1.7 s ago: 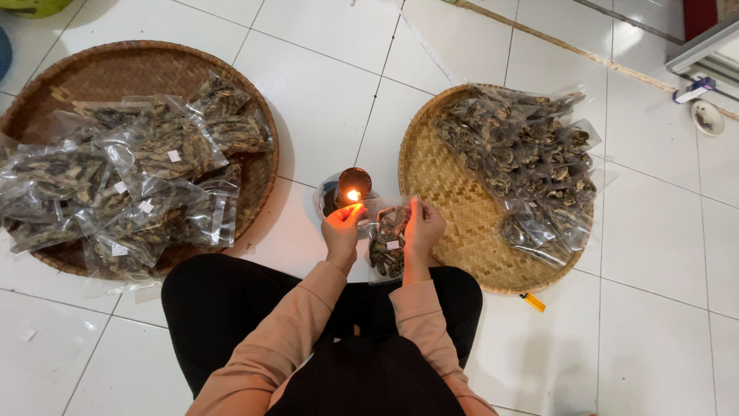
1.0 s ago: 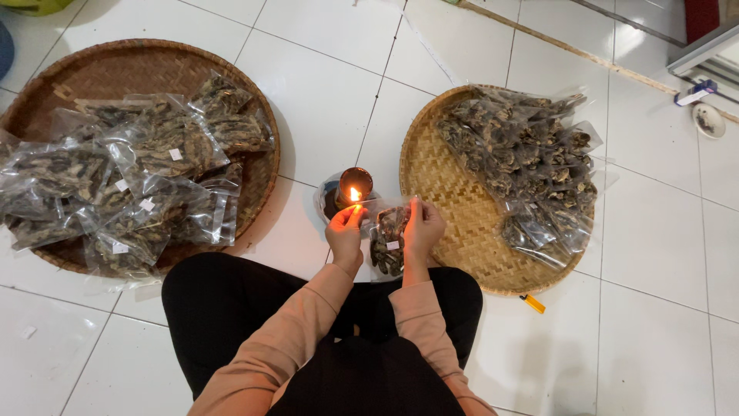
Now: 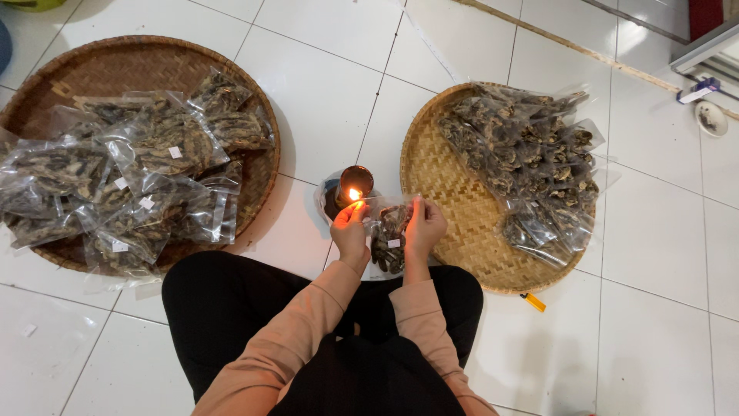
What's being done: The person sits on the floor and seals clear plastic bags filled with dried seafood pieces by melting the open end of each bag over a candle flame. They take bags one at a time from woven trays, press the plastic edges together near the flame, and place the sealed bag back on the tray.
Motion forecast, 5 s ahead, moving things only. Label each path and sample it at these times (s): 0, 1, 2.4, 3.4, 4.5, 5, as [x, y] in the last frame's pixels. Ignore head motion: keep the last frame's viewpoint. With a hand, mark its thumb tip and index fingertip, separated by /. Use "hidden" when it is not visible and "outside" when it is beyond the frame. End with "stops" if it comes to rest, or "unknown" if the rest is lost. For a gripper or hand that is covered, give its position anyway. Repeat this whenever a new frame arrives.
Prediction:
clear plastic bag of dried seafood: [390, 237] [387, 238] [372, 237] [356, 239] [374, 238] [365, 238]
left hand: [360, 203]/[363, 201] [356, 203]/[359, 201] [342, 204]/[343, 202] [323, 208]/[323, 207] [344, 199]/[347, 197] [335, 203]/[333, 208]
right hand: [420, 193]/[414, 198] [416, 192]/[412, 195] [398, 192]/[394, 195] [378, 192]/[375, 194] [399, 189]/[396, 195] [388, 190]/[386, 196]

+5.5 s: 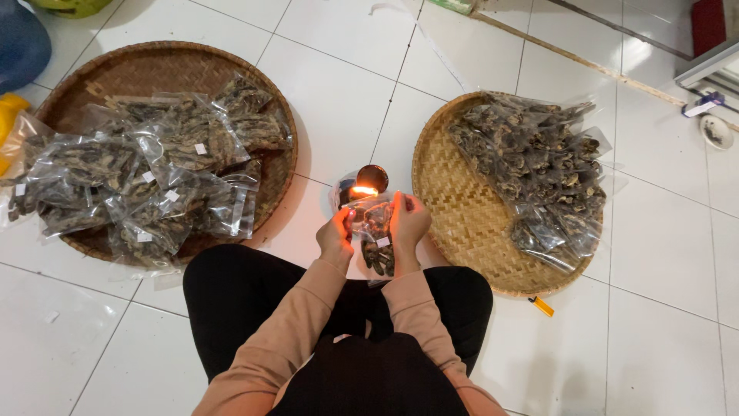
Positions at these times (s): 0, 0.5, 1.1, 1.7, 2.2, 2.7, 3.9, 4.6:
clear plastic bag of dried seafood: [375, 237] [396, 239] [330, 248] [345, 287] [340, 280] [337, 270] [356, 310] [365, 310]
left hand: [347, 202]/[346, 204] [368, 199]/[368, 198] [300, 224]/[300, 222] [336, 263]/[328, 260] [311, 259]/[303, 257] [290, 246]/[287, 239] [355, 305]/[344, 297] [338, 279]/[333, 261]
right hand: [398, 190]/[396, 197] [422, 192]/[417, 198] [367, 228]/[362, 229] [337, 268]/[341, 256] [362, 270]/[380, 235] [393, 243]/[389, 233] [381, 315]/[389, 292] [395, 280]/[411, 267]

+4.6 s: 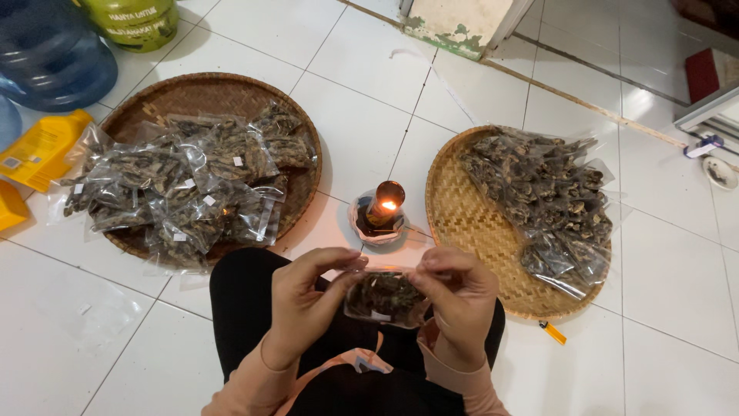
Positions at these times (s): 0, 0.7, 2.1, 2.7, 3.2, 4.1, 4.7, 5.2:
clear plastic bag of dried seafood: [386, 297] [221, 158] [215, 134] stops
clear plastic bag of dried seafood: [560, 265] [560, 265] [563, 268] [545, 285] [487, 287] [437, 312] [433, 309] [432, 334]
left hand: [361, 273]/[358, 254] [239, 161]/[229, 164] [245, 214]/[235, 208] [485, 311]/[487, 247] [478, 259]/[469, 245] [412, 285]/[418, 261] [390, 285]/[393, 276] [402, 310]/[414, 304]
right hand: [412, 278]/[427, 266] [459, 273]/[457, 275] [570, 252]/[573, 252] [572, 288]/[575, 287] [514, 268]/[513, 264] [462, 296]/[469, 275] [458, 296]/[458, 293] [435, 312]/[436, 300]

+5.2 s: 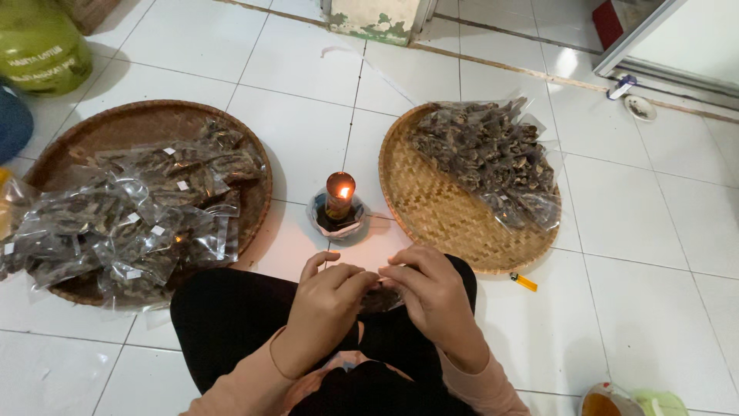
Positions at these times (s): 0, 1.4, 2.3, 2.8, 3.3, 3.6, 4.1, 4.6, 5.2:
clear plastic bag of dried seafood: [380, 296] [370, 292] [350, 271] [341, 266] [343, 263] [343, 263] [346, 262] [349, 260] [353, 255]
left hand: [364, 289]/[373, 280] [356, 271]/[359, 269] [328, 240]/[325, 239] [311, 240]/[308, 241] [310, 236]/[310, 237] [311, 235]/[310, 238] [313, 234]/[312, 236] [317, 230]/[317, 233] [322, 226]/[322, 229]
right hand: [393, 282]/[389, 270] [394, 261]/[391, 261] [357, 229]/[352, 229] [344, 220]/[342, 221] [347, 219]/[345, 221] [347, 220]/[346, 223] [349, 219]/[348, 222] [354, 216]/[352, 219] [358, 212]/[358, 214]

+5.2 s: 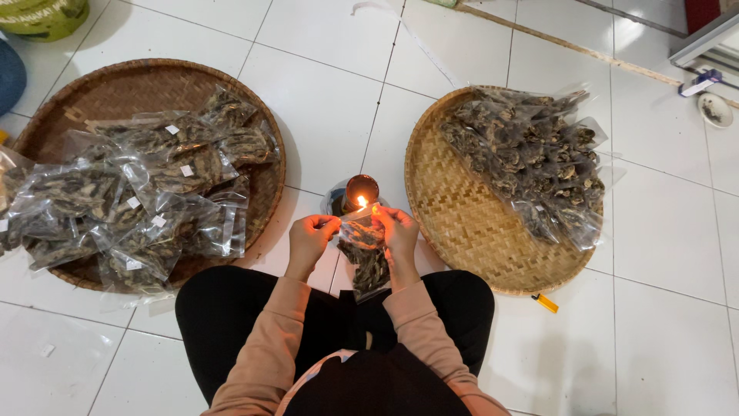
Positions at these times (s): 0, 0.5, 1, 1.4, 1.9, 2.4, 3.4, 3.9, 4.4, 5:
clear plastic bag of dried seafood: [367, 253] [371, 251] [374, 249] [378, 247] [380, 245] [382, 244] [393, 243] [397, 244] [396, 243] [389, 243]
left hand: [337, 219]/[337, 221] [342, 217]/[343, 220] [345, 216]/[345, 216] [346, 218]/[340, 208] [343, 218]/[329, 210] [346, 216]/[331, 211] [357, 208]/[337, 209] [362, 209]/[341, 209] [363, 208]/[340, 209] [351, 212]/[330, 212]
right hand: [378, 206]/[378, 207] [382, 204]/[383, 207] [385, 202]/[386, 204] [391, 201]/[391, 203] [394, 199]/[393, 201] [400, 199]/[398, 200] [415, 198]/[413, 201] [420, 199]/[419, 203] [419, 198]/[417, 200] [409, 199]/[408, 202]

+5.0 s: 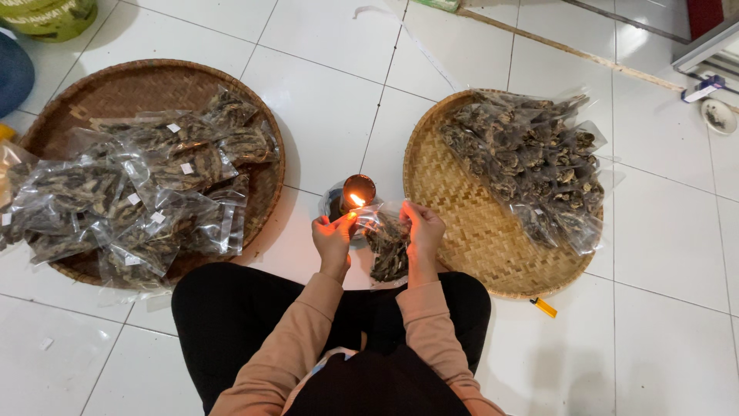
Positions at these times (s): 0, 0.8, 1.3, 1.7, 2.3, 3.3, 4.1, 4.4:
clear plastic bag of dried seafood: [387, 244] [375, 244] [365, 246] [358, 248] [354, 253] [384, 243] [387, 242] [371, 243]
left hand: [349, 213]/[329, 213] [338, 216]/[315, 216] [325, 219]/[303, 222] [317, 223]/[294, 226] [314, 225]/[291, 228] [350, 206]/[327, 206] [354, 202]/[331, 202] [334, 214]/[309, 215]
right hand: [407, 200]/[406, 204] [391, 199]/[390, 199] [379, 198]/[379, 202] [372, 203]/[370, 205] [368, 204]/[366, 207] [405, 198]/[403, 202] [409, 195]/[406, 199] [388, 198]/[385, 202]

